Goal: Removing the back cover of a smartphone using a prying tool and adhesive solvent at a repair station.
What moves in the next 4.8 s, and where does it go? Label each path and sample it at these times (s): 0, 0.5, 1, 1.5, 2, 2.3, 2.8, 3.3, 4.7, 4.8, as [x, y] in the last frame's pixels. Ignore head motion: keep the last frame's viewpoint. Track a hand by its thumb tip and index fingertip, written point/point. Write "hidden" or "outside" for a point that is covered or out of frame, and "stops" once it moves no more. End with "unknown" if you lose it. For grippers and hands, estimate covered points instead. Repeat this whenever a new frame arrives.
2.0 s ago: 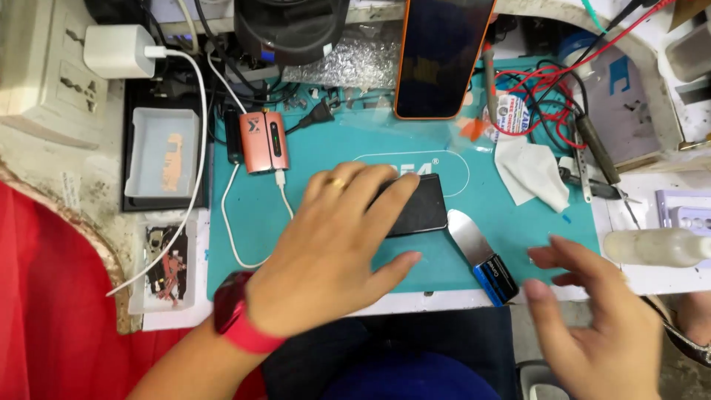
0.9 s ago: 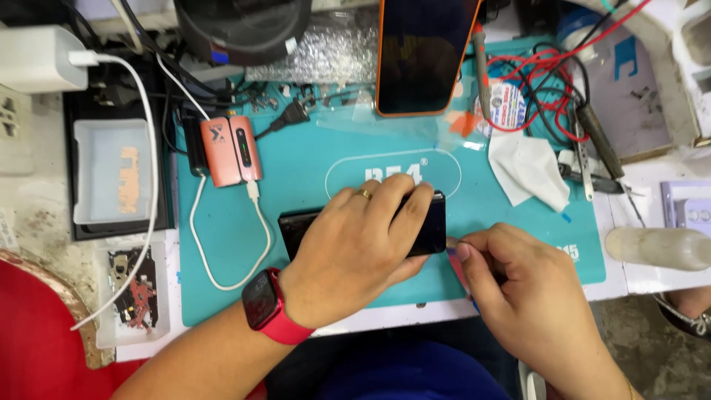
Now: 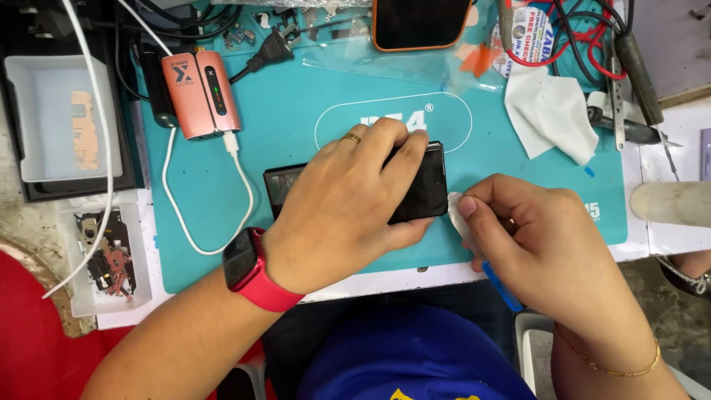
black smartphone: [358, 189] [354, 195] [353, 200] [365, 198] [432, 183] [423, 199] [423, 197] [426, 193] [395, 277] [393, 279]
metal pry tool with blue handle: [484, 256] [478, 256] [487, 261] [487, 233] [499, 221] [475, 228] [478, 230] hidden hidden hidden
left hand: [424, 220]/[418, 135] [420, 223]/[409, 147] [422, 230]/[413, 156] [447, 209]/[450, 167] [502, 207]/[433, 206] [502, 220]/[434, 229] [503, 218]/[444, 232] [497, 206]/[439, 213] [462, 322]/[397, 344] [461, 327]/[396, 348]
right hand: [467, 205]/[468, 238] [463, 205]/[467, 236] [461, 205]/[474, 245] [495, 219]/[496, 246] [515, 203]/[556, 216] [505, 192]/[583, 214] [507, 186]/[553, 202] [520, 187]/[579, 223] [501, 117]/[482, 105] [512, 121]/[492, 93]

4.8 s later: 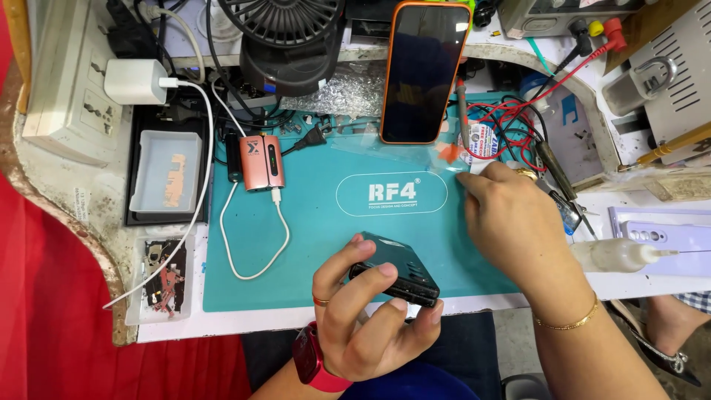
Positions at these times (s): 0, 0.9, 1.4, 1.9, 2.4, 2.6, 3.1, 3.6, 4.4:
black smartphone: [396, 271] [395, 273] [399, 271] [403, 265] [400, 270] [398, 275] [397, 278] [398, 279] [415, 229]
white wiping cloth: hidden hidden hidden [512, 227] [453, 244] [453, 244] [453, 244] [453, 244] [454, 237]
clear plastic film with orange patch: [449, 152] [449, 152] [460, 177] [467, 200] [480, 239] [464, 312] [444, 309] [459, 291] [488, 257]
left hand: [438, 306]/[397, 309] [436, 302]/[399, 304] [435, 297]/[402, 295] [434, 296]/[408, 288] [417, 305]/[403, 294] [416, 312]/[401, 304] [413, 315]/[399, 310] [408, 308]/[401, 300] [421, 252]/[421, 240]
right hand: [474, 194]/[460, 176] [464, 179]/[454, 146] [447, 182]/[456, 166] [487, 206]/[482, 204] [498, 243]/[490, 241] [470, 309]/[474, 302] [441, 315]/[453, 313] [446, 307]/[444, 305] [456, 254]/[450, 233]

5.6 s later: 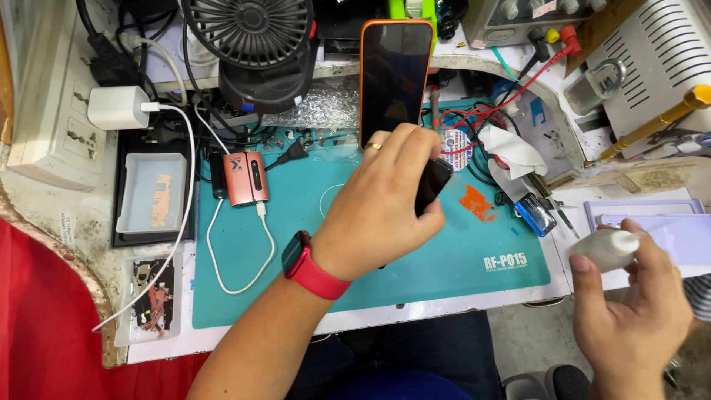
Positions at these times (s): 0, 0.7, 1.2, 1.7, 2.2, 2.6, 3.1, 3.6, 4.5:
black smartphone: [409, 206] [396, 211] [386, 213] [367, 213] [378, 233] [364, 242] [364, 235] [366, 236] [371, 238]
needle-tip solvent bottle: [604, 249] [544, 202] [550, 190] [606, 250] [596, 248] stops
clear plastic film with orange patch: [474, 203] [454, 220] [448, 207] [432, 225] [443, 249] [407, 251] hidden hidden hidden
left hand: [423, 200]/[430, 166] [402, 214]/[415, 181] [403, 208]/[412, 172] [390, 216]/[363, 209] [403, 242]/[380, 244] [382, 267]/[365, 252] [371, 259]/[364, 247] stops
right hand: [577, 253]/[622, 224] [547, 193]/[527, 172] [544, 197]/[546, 158] [589, 250]/[630, 244] [585, 305]/[626, 257] [406, 261]/[410, 257] [398, 253]/[423, 267] [395, 256]/[421, 272] [395, 259]/[424, 276]

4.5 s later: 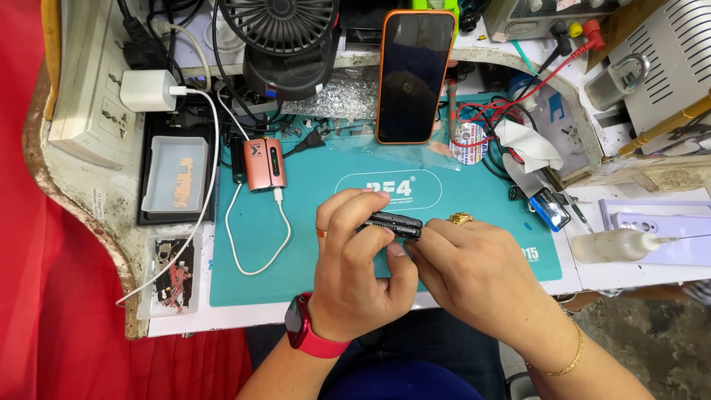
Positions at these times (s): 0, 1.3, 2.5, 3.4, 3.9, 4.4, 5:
black smartphone: [390, 224] [390, 215] [392, 221] [399, 232] [385, 256] [376, 266] [372, 266]
left hand: [385, 244]/[386, 236] [391, 236]/[398, 227] [392, 238]/[396, 230] [398, 249]/[399, 245] [416, 262]/[385, 271] [411, 289]/[375, 302] [410, 290]/[375, 303]
right hand: [411, 248]/[439, 266] [432, 241]/[445, 253] [412, 244]/[438, 265] [431, 253]/[439, 269] [492, 189]/[487, 164] [464, 201]/[459, 187] [463, 187]/[450, 154]

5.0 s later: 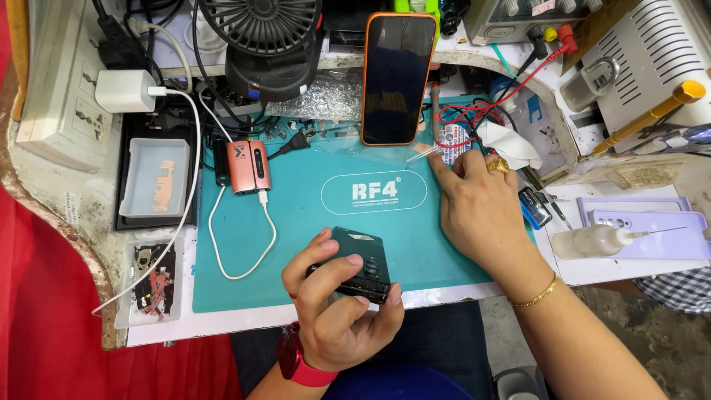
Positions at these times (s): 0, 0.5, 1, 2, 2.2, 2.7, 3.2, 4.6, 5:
black smartphone: [358, 267] [357, 267] [360, 265] [376, 221] [379, 213] stops
pale pink plastic strip: [423, 148] [423, 148] [421, 156] [468, 215] [465, 222] [415, 225] [400, 233] [417, 231] [411, 233]
left hand: [395, 290]/[361, 303] [394, 288]/[360, 303] [394, 282]/[363, 297] [376, 247]/[379, 232] [376, 237]/[381, 222] [370, 230]/[382, 222] stops
right hand: [447, 188]/[434, 156] [428, 162]/[433, 155] [423, 160]/[434, 154] [464, 213]/[461, 221] [464, 223]/[471, 224] [420, 230]/[433, 218] [405, 238]/[415, 231] [433, 234]/[436, 223] [425, 236]/[429, 228]

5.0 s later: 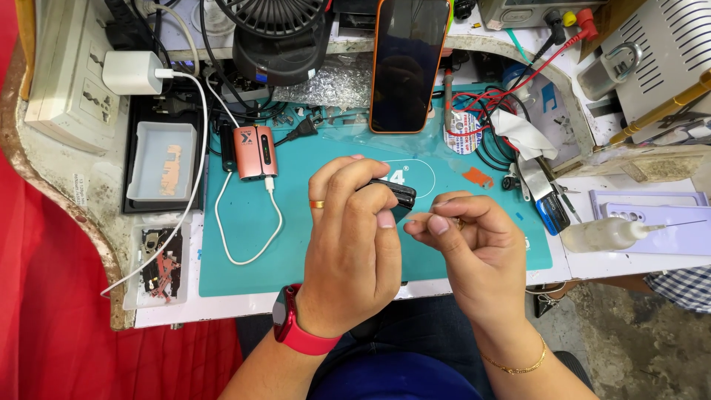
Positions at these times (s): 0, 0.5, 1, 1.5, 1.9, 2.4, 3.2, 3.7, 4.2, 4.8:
black smartphone: [389, 196] [391, 192] [391, 192] [396, 180] [390, 182] [398, 208] [376, 206] [370, 200] [385, 198] [397, 196]
needle-tip solvent bottle: [602, 234] [602, 234] [602, 234] [602, 234] [602, 234] [586, 253] [475, 196] [542, 205] [622, 229] [607, 236]
pale pink plastic strip: [420, 219] [404, 221] [410, 215] [417, 208] [421, 203] [424, 224] [411, 215] [407, 212] [434, 215] [431, 224]
left hand: [378, 213]/[391, 206] [377, 211]/[391, 203] [378, 209]/[392, 201] [414, 175]/[394, 163] [417, 148]/[405, 125] [431, 181]/[429, 154] [409, 166]/[395, 147] [403, 156]/[387, 135] [416, 201]/[380, 206] [402, 212]/[395, 203]
right hand: [433, 224]/[437, 215] [410, 220]/[412, 225] [405, 225]/[410, 235] [432, 230]/[443, 196] [597, 260]/[707, 263] [564, 260]/[604, 235] [495, 205]/[462, 181] [533, 218]/[564, 185] [604, 231]/[667, 223] [495, 258]/[514, 233]

